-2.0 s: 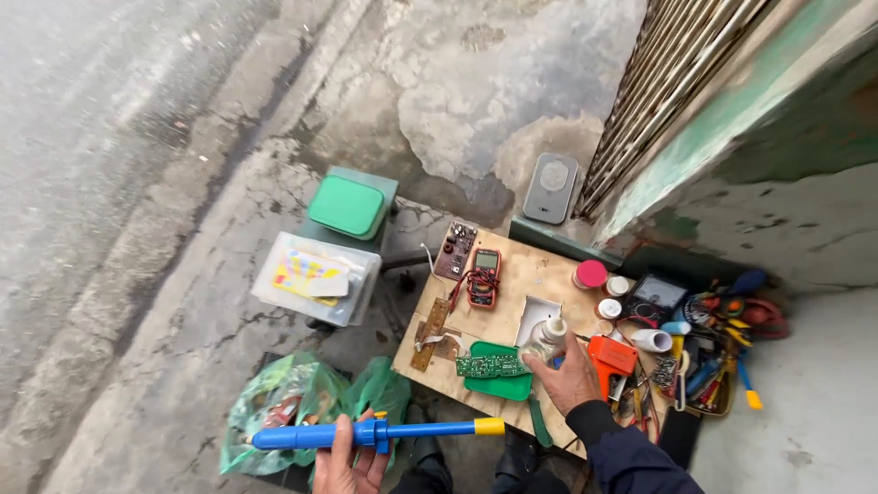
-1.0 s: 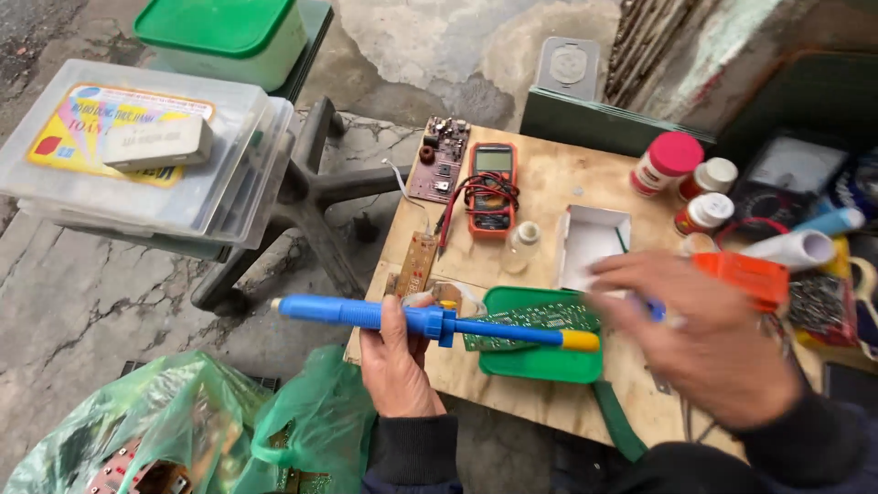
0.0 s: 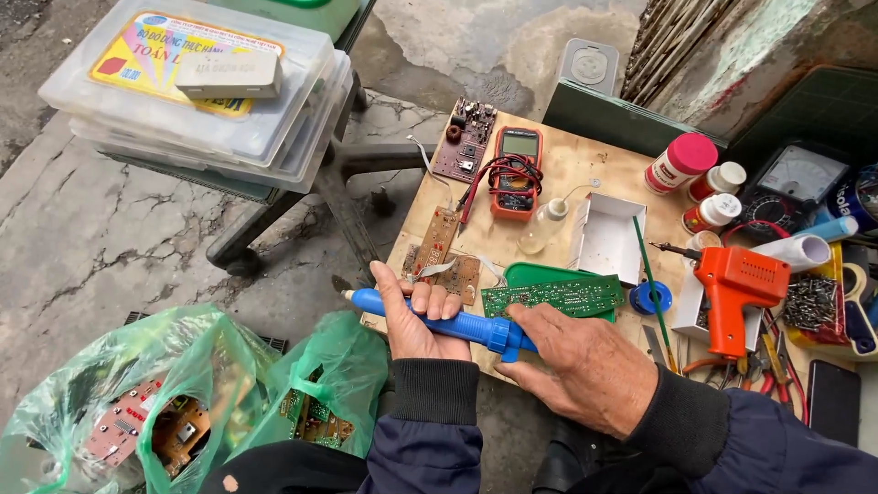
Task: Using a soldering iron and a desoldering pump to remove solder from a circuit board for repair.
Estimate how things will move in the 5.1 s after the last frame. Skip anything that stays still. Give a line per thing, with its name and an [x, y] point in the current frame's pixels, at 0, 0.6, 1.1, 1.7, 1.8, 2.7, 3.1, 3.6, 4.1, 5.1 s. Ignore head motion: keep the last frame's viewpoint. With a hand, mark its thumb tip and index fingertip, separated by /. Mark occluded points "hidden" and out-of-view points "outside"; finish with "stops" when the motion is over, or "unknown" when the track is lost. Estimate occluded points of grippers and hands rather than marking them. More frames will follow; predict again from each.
blue desoldering pump with yellow-tipped spring plunger: [491, 333] [494, 338] [493, 334] [496, 327] [496, 326] [508, 316] [512, 292] [523, 296] [532, 298] [553, 261]
blue desoldering pump barrel: [412, 313] [413, 305] [411, 313] [419, 300] [421, 297] [433, 280] [445, 252] [451, 252] [452, 248] [476, 178]
left hand: [374, 267]/[406, 291] [379, 253]/[411, 291] [383, 263]/[414, 295] [371, 241]/[403, 288] [373, 238]/[405, 284] [403, 217]/[423, 260] [420, 195]/[436, 228] [429, 189]/[445, 223] [426, 176]/[445, 219] [479, 74]/[478, 130]
right hand: [504, 370]/[507, 308] [501, 367]/[516, 364] [516, 351]/[532, 351] [514, 354]/[531, 344] [513, 351]/[535, 347] [523, 340]/[544, 348] [527, 319]/[539, 325] [534, 331]/[553, 345] [538, 332]/[548, 328] [617, 285]/[558, 266]

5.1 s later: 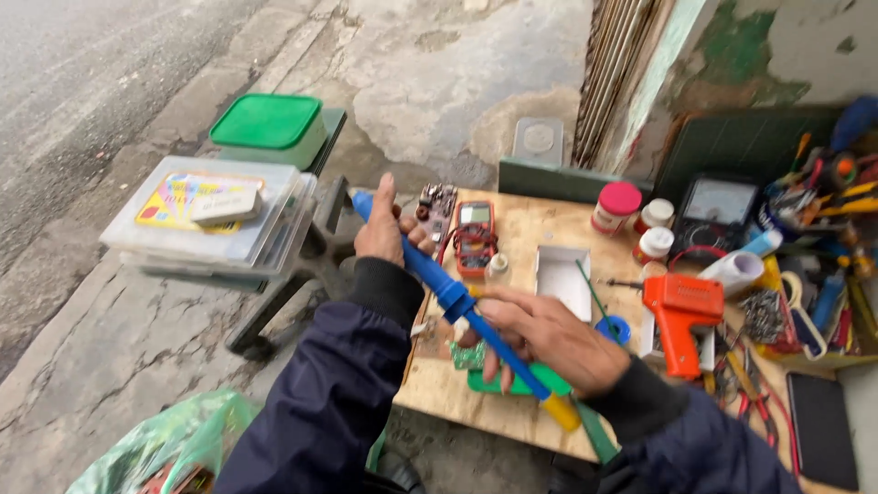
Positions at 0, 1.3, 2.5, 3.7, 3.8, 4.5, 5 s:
blue desoldering pump with yellow-tipped spring plunger: [457, 301] [463, 399] [446, 391] [461, 387] [462, 391] [461, 376] [459, 372]
blue desoldering pump barrel: [402, 247] [438, 357] [403, 348] [423, 343] [423, 344] [418, 332] [422, 322]
left hand: [390, 177]/[396, 213] [401, 312]/[421, 329] [370, 302]/[393, 318] [403, 296]/[401, 304] [403, 296]/[394, 298] [398, 284]/[407, 291] [405, 270]/[413, 288]
right hand: [481, 309]/[457, 303] [513, 378]/[465, 390] [497, 411]/[470, 411] [452, 404]/[453, 399] [454, 409]/[462, 375] [458, 400]/[480, 403] [459, 383]/[455, 402]

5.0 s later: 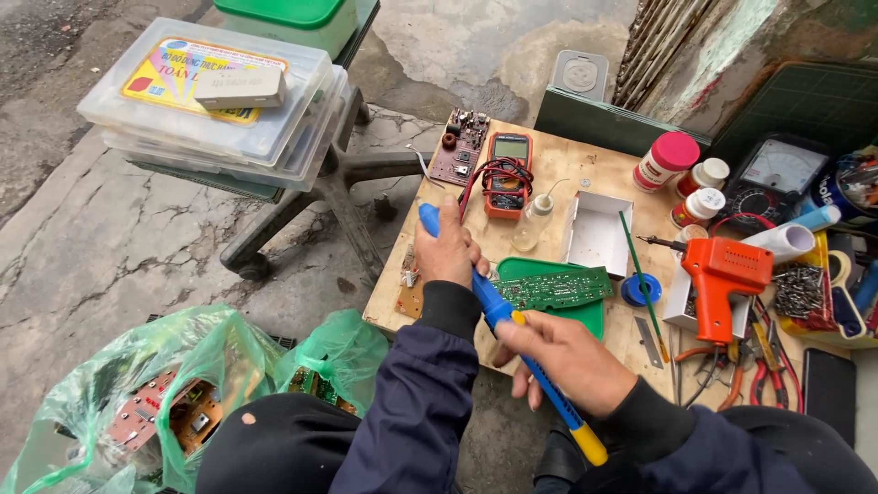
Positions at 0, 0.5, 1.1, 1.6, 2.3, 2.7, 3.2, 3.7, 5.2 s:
blue desoldering pump with yellow-tipped spring plunger: [501, 316] [506, 314] [506, 319] [509, 342] [517, 371] [519, 381] [524, 392] [535, 474] [578, 389]
blue desoldering pump barrel: [460, 258] [462, 248] [465, 250] [475, 271] [475, 279] [478, 283] [481, 292] [394, 238] [466, 303]
left hand: [447, 196]/[451, 219] [452, 180]/[462, 205] [472, 186]/[471, 203] [476, 210]/[468, 231] [480, 222]/[474, 239] [482, 225]/[474, 247] [483, 233]/[474, 254] [375, 191]/[373, 220] [473, 321]/[479, 308]
right hand: [503, 327]/[493, 346] [512, 308]/[508, 348] [512, 297]/[486, 346] [514, 319]/[487, 365] [520, 338]/[493, 385] [526, 353]/[496, 398] [530, 362]/[500, 407] [529, 438]/[504, 483] [576, 397]/[569, 361]

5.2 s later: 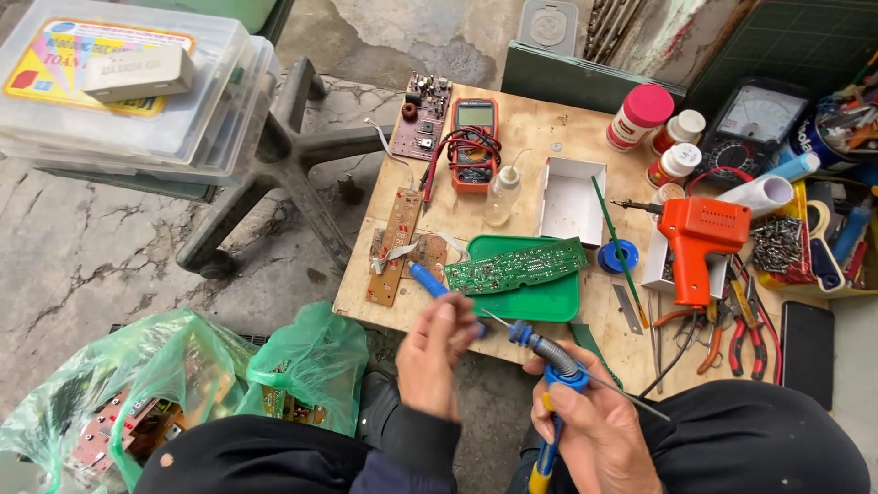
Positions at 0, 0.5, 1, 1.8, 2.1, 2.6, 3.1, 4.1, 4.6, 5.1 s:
blue desoldering pump with yellow-tipped spring plunger: [560, 379] [541, 374] [538, 382] [524, 398] [530, 401] [540, 389] [506, 380] [482, 335] [458, 292] [456, 308]
left hand: [447, 312]/[454, 297] [489, 349]/[494, 319] [478, 347]/[488, 311] [473, 355]/[492, 323] [476, 362]/[496, 325] [477, 359]/[498, 322] [474, 347]/[508, 349] [493, 371]/[506, 307] [491, 303]/[486, 290] [472, 305]/[461, 291]
right hand: [557, 388]/[549, 348] [539, 385]/[528, 344] [513, 400]/[526, 354] [500, 400]/[517, 368] [502, 402]/[523, 368] [513, 412]/[533, 358] [510, 424]/[532, 356] [515, 360]/[512, 321] [497, 315]/[518, 309] [516, 328]/[546, 314]

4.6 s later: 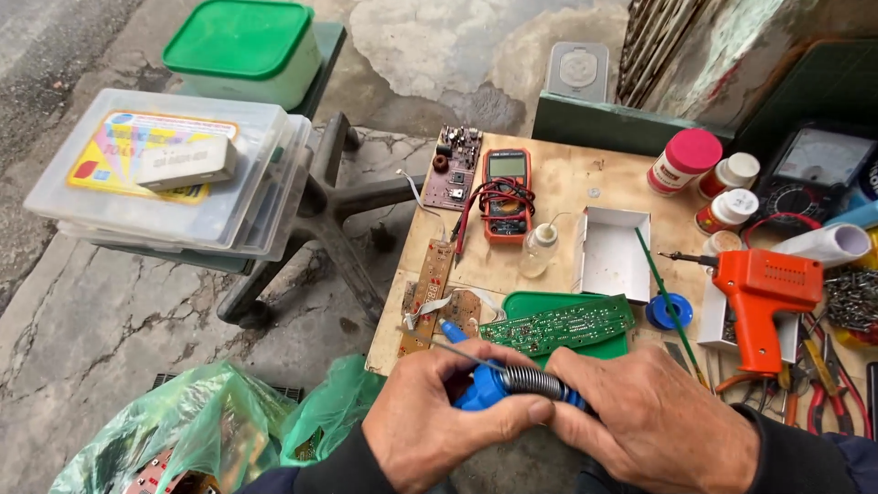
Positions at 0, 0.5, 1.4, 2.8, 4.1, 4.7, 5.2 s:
blue desoldering pump with yellow-tipped spring plunger: [505, 384] [501, 392] [505, 415] [510, 386] [510, 368] [504, 357] [514, 344]
left hand: [545, 410]/[536, 386] [520, 398]/[507, 378] [516, 401]/[499, 383] [505, 411]/[490, 388] [513, 369]/[475, 344] [496, 368]/[463, 345] [502, 361]/[461, 346]
right hand: [548, 410]/[571, 401] [567, 414]/[601, 398] [614, 453]/[645, 441] [624, 399]/[645, 390] [617, 411]/[596, 398] [606, 396]/[619, 391] [620, 366]/[649, 404]

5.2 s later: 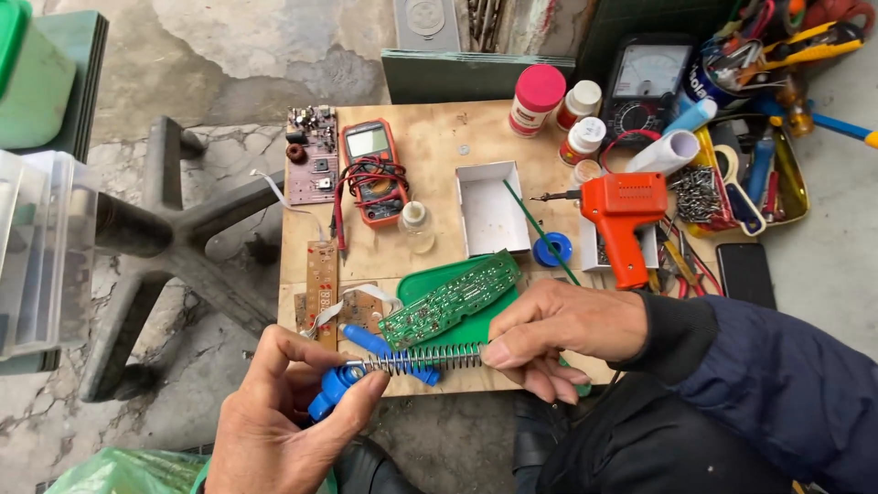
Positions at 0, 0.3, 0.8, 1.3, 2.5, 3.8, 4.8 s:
blue desoldering pump with yellow-tipped spring plunger: [384, 368] [396, 370] [396, 385] [400, 398] [434, 412] [413, 405] [389, 438]
left hand: [382, 385]/[333, 385] [387, 382]/[337, 382] [395, 396]/[349, 394] [422, 420]/[368, 400] [401, 417]/[423, 386] [330, 386]/[393, 393] [364, 432]/[379, 412]
right hand: [490, 360]/[524, 388] [497, 364]/[521, 392] [502, 387]/[526, 415] [491, 418]/[486, 419] [523, 407]/[499, 403] [534, 382]/[496, 382] [515, 434]/[469, 390]

